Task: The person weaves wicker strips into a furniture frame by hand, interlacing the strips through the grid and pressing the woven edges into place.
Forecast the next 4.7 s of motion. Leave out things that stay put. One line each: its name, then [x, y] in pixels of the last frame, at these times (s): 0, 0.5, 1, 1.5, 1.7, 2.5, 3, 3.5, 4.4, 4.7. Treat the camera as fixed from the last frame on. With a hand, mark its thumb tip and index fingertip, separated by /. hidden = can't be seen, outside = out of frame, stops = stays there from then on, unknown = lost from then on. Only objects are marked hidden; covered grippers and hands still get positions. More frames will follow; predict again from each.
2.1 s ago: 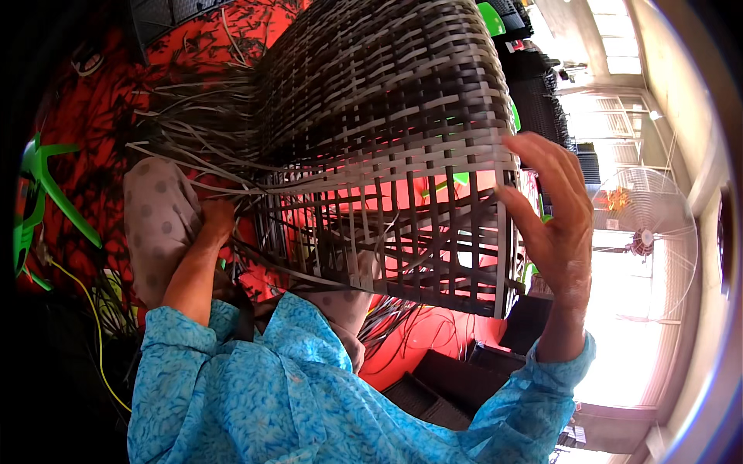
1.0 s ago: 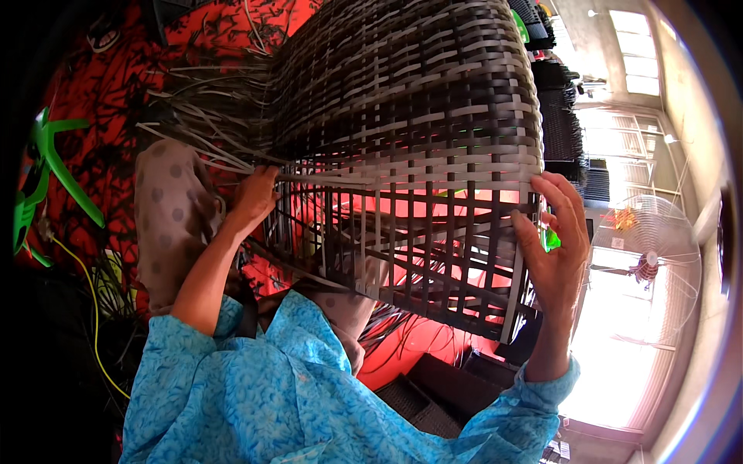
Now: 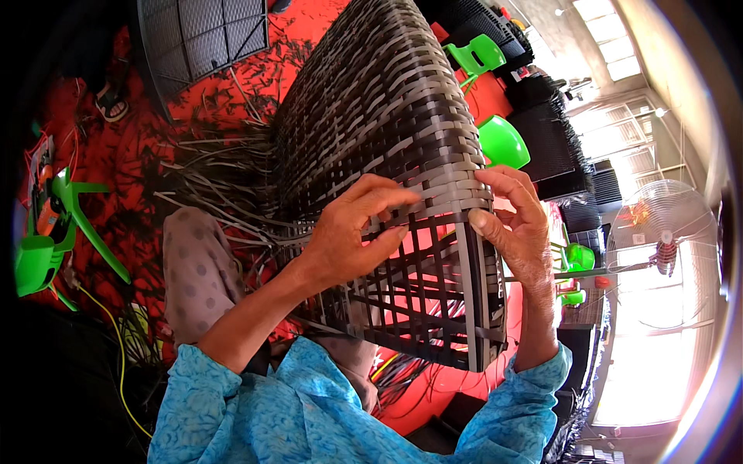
woven wicker furniture frame: [389, 191] [363, 164] [368, 165] [337, 184] [346, 192] [309, 145] [297, 137] [303, 123] [300, 119] [295, 115]
left hand: [404, 234]/[412, 198] [419, 226]/[421, 197] [377, 215]/[375, 173] [300, 199]/[308, 124] [318, 154]/[321, 83] [233, 145]/[231, 84] [232, 164]/[226, 86] [254, 173]/[224, 94] [265, 180]/[235, 108] [261, 185]/[241, 109]
right hand: [470, 210]/[478, 174] [456, 198]/[465, 174] [412, 183]/[425, 152] [389, 254]/[373, 197] [330, 299]/[310, 238] [256, 200]/[276, 125] [235, 178]/[266, 102] [237, 183]/[259, 110] [224, 205]/[254, 121] [221, 204]/[254, 119]

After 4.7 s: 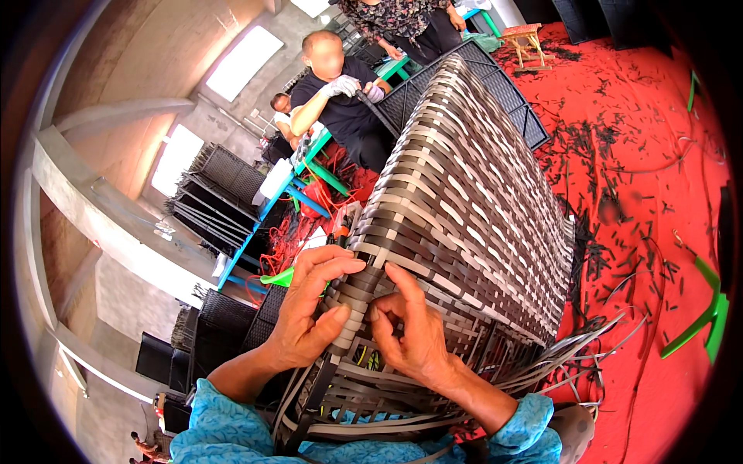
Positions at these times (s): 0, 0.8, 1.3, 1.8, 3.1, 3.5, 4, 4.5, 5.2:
woven wicker furniture frame: [441, 255] [445, 255] [446, 256] [443, 251] [426, 284] [417, 288] [407, 299] [395, 309] [385, 303]
left hand: [350, 311]/[356, 260] [351, 306]/[355, 246] [350, 303]/[354, 242] [355, 304]/[363, 243] [348, 273]/[365, 238] [348, 273]/[368, 240] [354, 273]/[372, 243] [333, 263]/[370, 227] [346, 241]/[351, 205]
right hand: [376, 312]/[392, 261] [379, 316]/[408, 253] [385, 308]/[410, 250] [387, 307]/[420, 243] [382, 331]/[393, 270] [395, 359]/[368, 309] [398, 364]/[370, 317] [394, 386]/[412, 350] [373, 420]/[386, 390]

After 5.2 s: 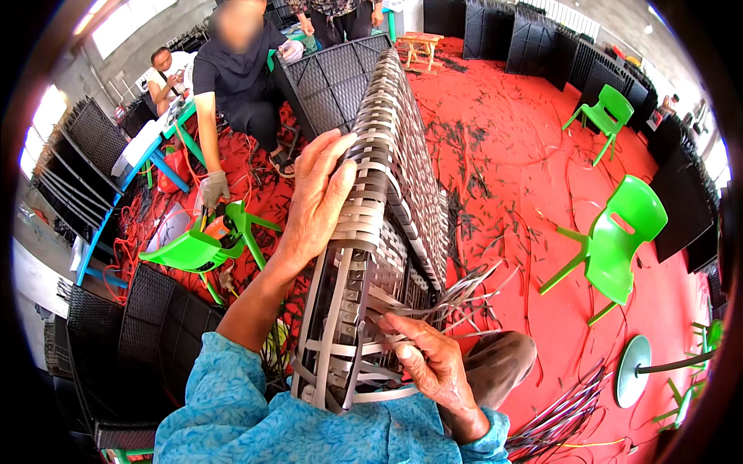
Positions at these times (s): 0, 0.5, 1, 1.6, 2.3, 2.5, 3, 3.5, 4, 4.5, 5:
woven wicker furniture frame: [381, 226] [390, 229] [394, 231] [390, 225] [385, 217] [380, 212] [376, 206] [370, 202] [372, 209] [376, 219] [373, 233]
left hand: [346, 166]/[347, 135] [362, 172]/[374, 145] [355, 166]/[376, 144] [363, 167]/[388, 149] [361, 184]/[382, 156] [345, 185]/[366, 157] [329, 184]/[352, 158] [347, 185]/[369, 156] [357, 184]/[377, 154] [375, 217]/[381, 161] [342, 185]/[359, 159]
right hand: [392, 350]/[388, 317] [381, 378]/[375, 337] [374, 385]/[371, 342] [385, 375]/[384, 345] [415, 299]/[428, 257] [387, 281]/[402, 235] [355, 284]/[368, 233] [379, 276]/[380, 226] [395, 271]/[395, 217] [392, 290]/[407, 240] [398, 313]/[398, 302]

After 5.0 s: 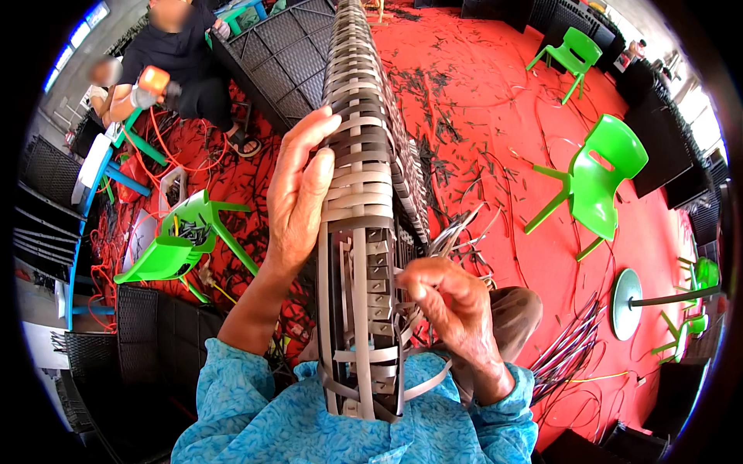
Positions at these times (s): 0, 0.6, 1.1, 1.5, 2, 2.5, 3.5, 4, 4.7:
woven wicker furniture frame: [366, 203] [368, 200] [365, 194] [364, 195] [374, 177] [368, 198] [386, 207] [385, 204] [375, 207]
light grey wicker strip: [402, 276] [393, 246] [385, 237] [379, 244] [392, 201] [415, 196] [497, 270] [476, 286] [472, 259]
left hand: [320, 152]/[335, 118] [334, 164]/[344, 128] [324, 169]/[335, 133] [317, 176]/[330, 143] [356, 209]/[365, 187] [339, 238]/[329, 228] [342, 233]/[332, 227] [329, 251]/[321, 232] [336, 249]/[334, 223]
right hand: [409, 288]/[405, 275] [358, 249]/[340, 232] [362, 242]/[336, 236] [378, 234]/[383, 253] [390, 195]/[401, 237] [454, 192]/[461, 182] [592, 332]/[595, 322] [574, 360]/[574, 356] [593, 358]/[591, 355]

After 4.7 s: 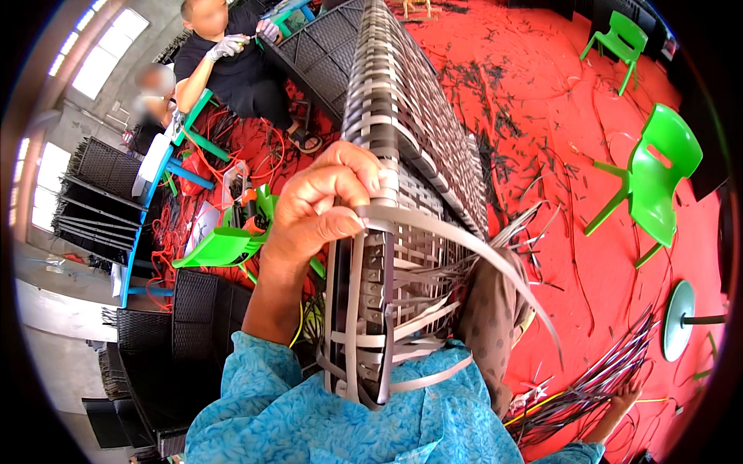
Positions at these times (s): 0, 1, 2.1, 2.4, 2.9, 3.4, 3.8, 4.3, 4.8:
woven wicker furniture frame: [401, 197] [369, 186] [365, 189] [362, 190] [366, 191] [373, 191] [371, 190] [371, 190] [380, 194]
light grey wicker strip: [482, 249] [326, 346] [309, 350] [425, 281] [425, 281] [425, 281] [425, 281] [425, 281] hidden
dark brown wicker strip: hidden [576, 233] [509, 255] [575, 277] [488, 248] [479, 253] [378, 225] [385, 245] [441, 264]
left hand: [354, 235]/[361, 212] [338, 240]/[334, 230] [338, 249]/[337, 236] [349, 256]/[337, 236] [363, 264]/[358, 231] [366, 255]/[365, 236] [300, 206]/[311, 202] [333, 244]/[342, 246] [396, 253]/[410, 258]
right hand: [638, 379]/[637, 375] [586, 256]/[578, 243] [528, 251]/[523, 249] [603, 210]/[599, 218] [558, 242]/[570, 260] [531, 242]/[540, 263] [469, 239]/[466, 223] [445, 245]/[434, 210] [424, 299]/[410, 215]

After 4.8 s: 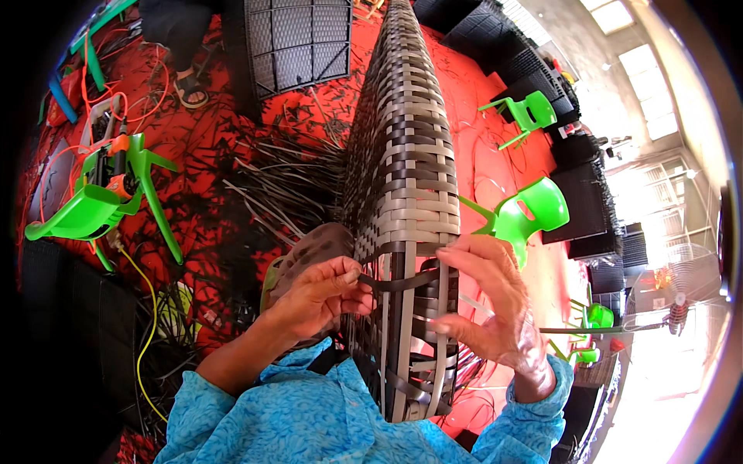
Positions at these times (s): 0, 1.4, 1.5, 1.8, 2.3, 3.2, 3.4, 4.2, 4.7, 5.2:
woven wicker furniture frame: [404, 220] [467, 222] [467, 222] [467, 222] [468, 225] [476, 229] [484, 232] [478, 230] [463, 225] [498, 239]
dark brown wicker strip: [397, 283] [506, 291] [516, 289] [521, 284] [484, 279] [475, 279] [439, 251] [479, 260] [461, 255] [493, 262]
left hand: [348, 267]/[358, 273] [448, 279]/[456, 279] [454, 282]/[462, 281] [484, 291]/[488, 284] [474, 269]/[471, 273] [416, 275]/[423, 245] [381, 225]/[392, 215] [441, 257]/[439, 233] [417, 247]/[415, 234] [476, 264]/[492, 252]
right hand: [431, 321]/[445, 252] [521, 289]/[529, 287] [530, 285]/[540, 287] [543, 284]/[553, 291] [504, 292]/[527, 256] [512, 299]/[531, 264] [532, 291]/[540, 260] [498, 273]/[506, 262] [464, 268]/[479, 253] [497, 256]/[507, 250]

